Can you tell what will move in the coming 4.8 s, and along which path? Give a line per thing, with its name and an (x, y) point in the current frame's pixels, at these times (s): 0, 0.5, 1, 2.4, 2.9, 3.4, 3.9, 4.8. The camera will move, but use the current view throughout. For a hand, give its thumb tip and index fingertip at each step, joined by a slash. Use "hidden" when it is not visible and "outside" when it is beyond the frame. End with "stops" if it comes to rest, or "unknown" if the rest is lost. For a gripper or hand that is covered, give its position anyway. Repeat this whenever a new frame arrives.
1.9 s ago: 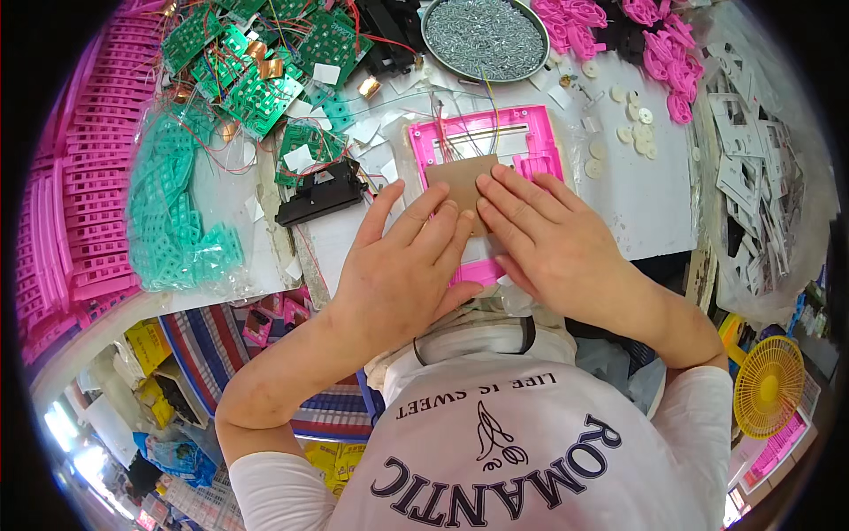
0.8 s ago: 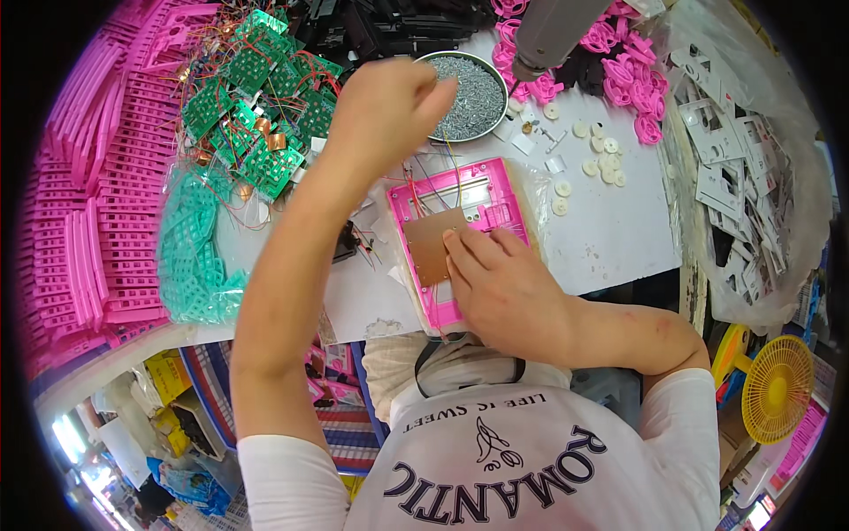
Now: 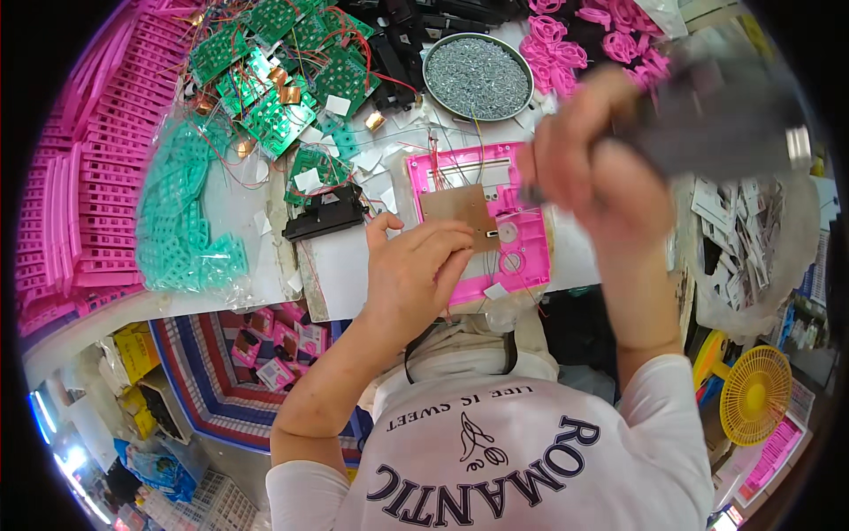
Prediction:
gray electric screwdriver: (690, 133) (667, 229) (643, 250) (714, 212) (706, 249) (701, 210) (653, 196) (655, 207)
left hand: (463, 251)/(467, 245) (468, 248)/(464, 247) (444, 283)/(459, 195) (490, 65)/(477, 64) (489, 250)/(489, 242) (489, 116)/(487, 98) (485, 69)/(464, 66) (458, 234)/(454, 228)
right hand: (617, 161)/(572, 122) (538, 258)/(528, 216) (496, 285)/(502, 240) (679, 232)/(646, 172) (701, 258)/(649, 192) (655, 217)/(625, 170) (536, 192)/(539, 159) (575, 230)/(536, 175)

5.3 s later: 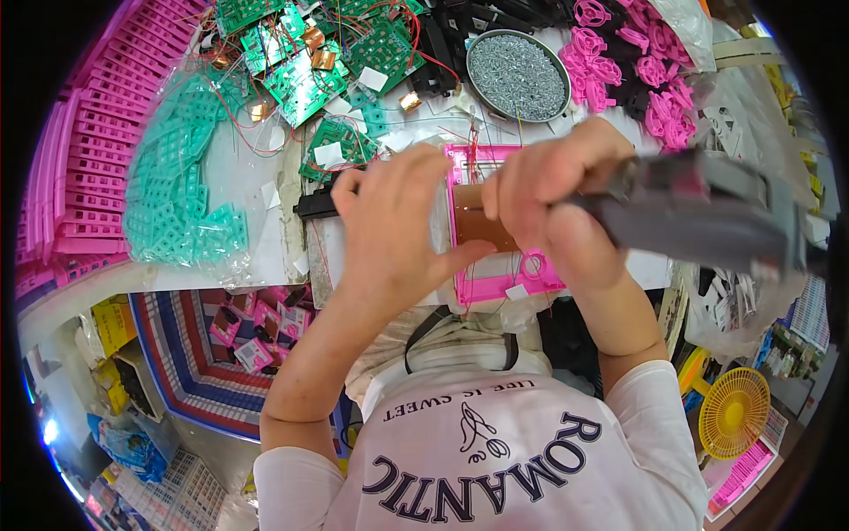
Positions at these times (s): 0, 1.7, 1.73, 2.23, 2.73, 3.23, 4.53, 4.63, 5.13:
gray electric screwdriver: (677, 219) hidden hidden hidden (626, 97) stops
copper foil tab: (517, 292) (499, 257) (493, 255) (494, 256) (500, 251) (507, 246) stops
left hand: (471, 236)/(450, 177) (478, 264)/(480, 251) (472, 255)/(470, 241) (471, 264)/(474, 250) (477, 247)/(476, 240) (484, 261)/(491, 251) (472, 265)/(486, 251) (474, 268)/(486, 254) (480, 261)/(485, 255)
right hand: (558, 221)/(553, 180) (533, 251)/(521, 232) (525, 253)/(512, 233) (500, 254)/(499, 238) (498, 242)/(493, 231) (515, 251)/(516, 242) (512, 265)/(516, 256) stops

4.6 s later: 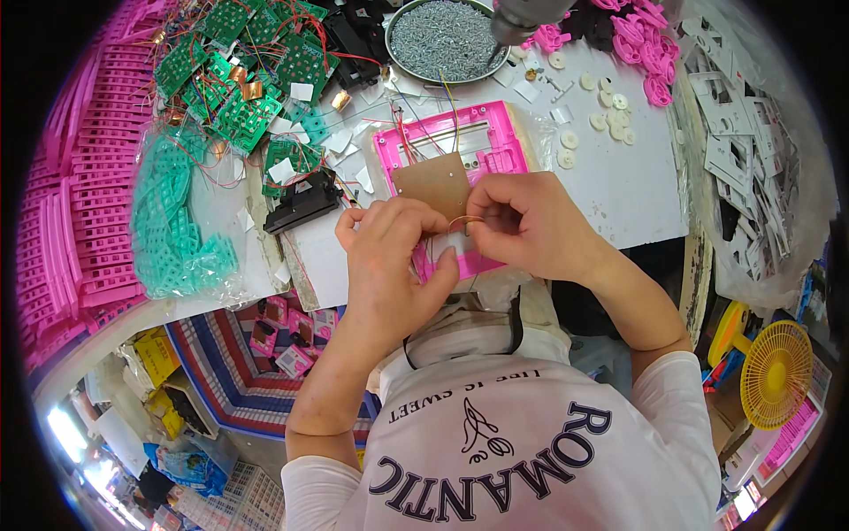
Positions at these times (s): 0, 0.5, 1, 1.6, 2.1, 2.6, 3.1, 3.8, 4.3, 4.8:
copper foil tab: (456, 223) (457, 225) (456, 229) (456, 227) (454, 230) (454, 228) (455, 230) (453, 223) (449, 244) (442, 255)
left hand: (438, 249)/(442, 233) (442, 240)/(441, 234) (443, 246)/(447, 236) (444, 246)/(443, 235) (449, 248)/(446, 237) (444, 250)/(446, 238) (444, 246)/(446, 238) (447, 237)/(443, 231) (435, 219)/(441, 216) (428, 236)/(443, 209)
right hand: (477, 233)/(481, 225) (476, 235)/(482, 228) (475, 241)/(476, 230) (474, 237)/(475, 229) (467, 232)/(475, 220) (468, 232)/(476, 223) (471, 233)/(478, 223) (465, 237)/(463, 221) (466, 260)/(460, 242) (471, 264)/(460, 253)

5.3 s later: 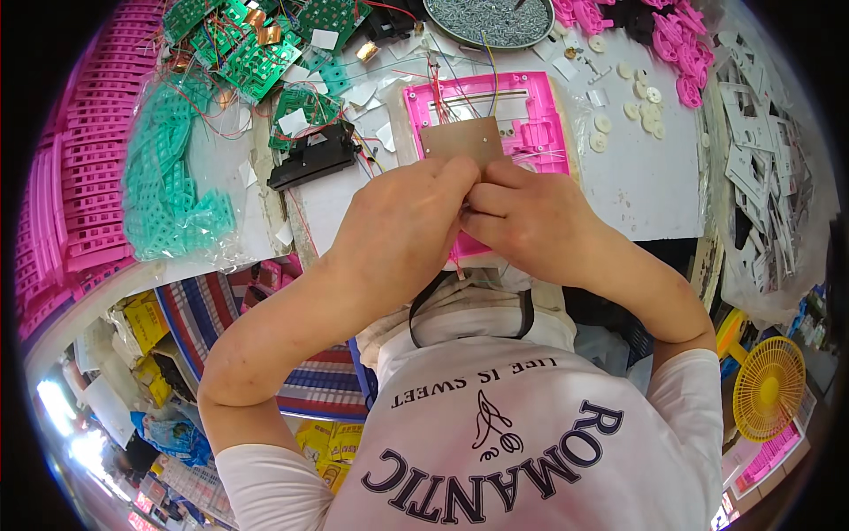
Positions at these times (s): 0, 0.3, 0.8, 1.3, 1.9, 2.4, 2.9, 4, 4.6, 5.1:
red wire with metal tip: (460, 271) (460, 271) (442, 274) (448, 235) (459, 158) (514, 224) (509, 228) (542, 194) (506, 226) (545, 238)
left hand: (449, 208)/(459, 189) (452, 207)/(463, 184) (467, 283)/(448, 276) (395, 220)/(405, 238) (438, 167)/(471, 192) (480, 238)/(489, 226) (436, 255)/(452, 215) (522, 245)/(537, 232) (429, 372)/(444, 257) (516, 328)/(534, 239)
right hand: (486, 236)/(480, 227) (492, 248)/(490, 236) (497, 252)/(462, 224) (494, 248)/(465, 208) (491, 253)/(464, 219) (519, 234)/(513, 209) (547, 253)/(553, 243) (552, 197)/(555, 186) (539, 246)/(550, 237) (537, 251)/(546, 236)

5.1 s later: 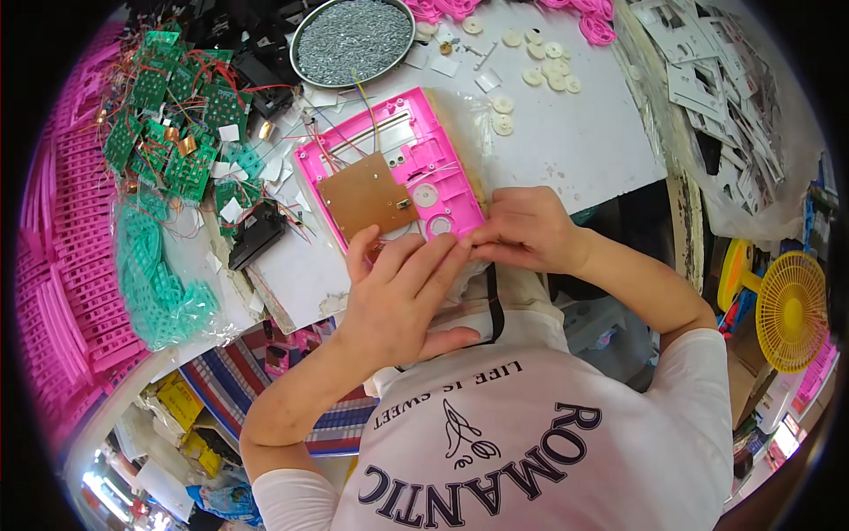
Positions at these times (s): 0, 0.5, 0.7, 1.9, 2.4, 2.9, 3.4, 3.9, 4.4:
red wire with metal tip: (470, 244) hidden hidden (435, 245) stops
left hand: (474, 336)/(462, 248) (481, 318)/(470, 249) (479, 318)/(467, 251) (355, 146)/(347, 136) (332, 155)/(321, 152) (345, 142)/(341, 130) (354, 145)/(350, 136) (351, 146)/(349, 139) (380, 168)/(379, 163)
right hand: (476, 256)/(477, 240) (526, 275)/(488, 239) (478, 229)/(476, 213) (371, 134)/(354, 121) (349, 136)/(332, 119) (369, 119)/(363, 106) (377, 127)/(372, 116) (407, 174)/(413, 169) (433, 191)/(433, 178)

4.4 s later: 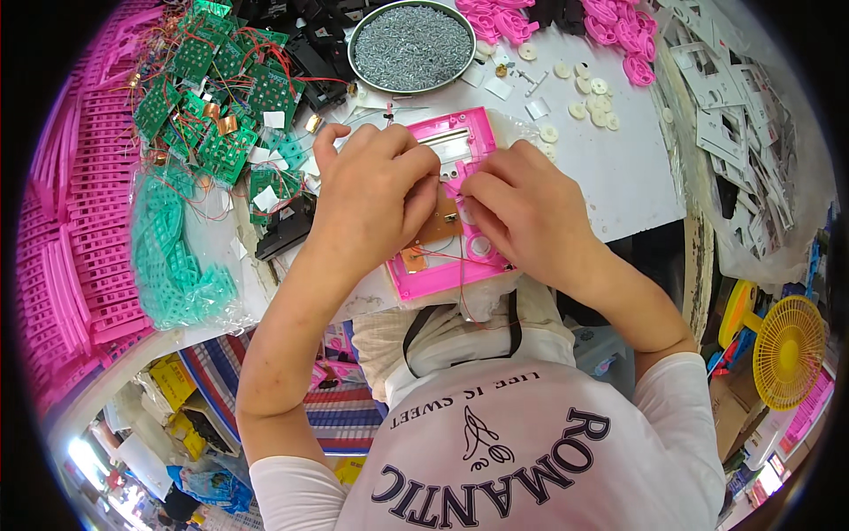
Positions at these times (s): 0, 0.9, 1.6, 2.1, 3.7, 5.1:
left hand: (428, 178)/(428, 173) (435, 179)/(442, 171) (437, 174)/(430, 170) (434, 166)/(429, 159) (414, 207)/(417, 179) (412, 182)/(411, 174)
right hand: (478, 207)/(480, 195) (474, 202)/(471, 189) (466, 173)/(463, 163) (476, 208)/(459, 179) (543, 301)/(518, 270) (467, 203)/(416, 144)

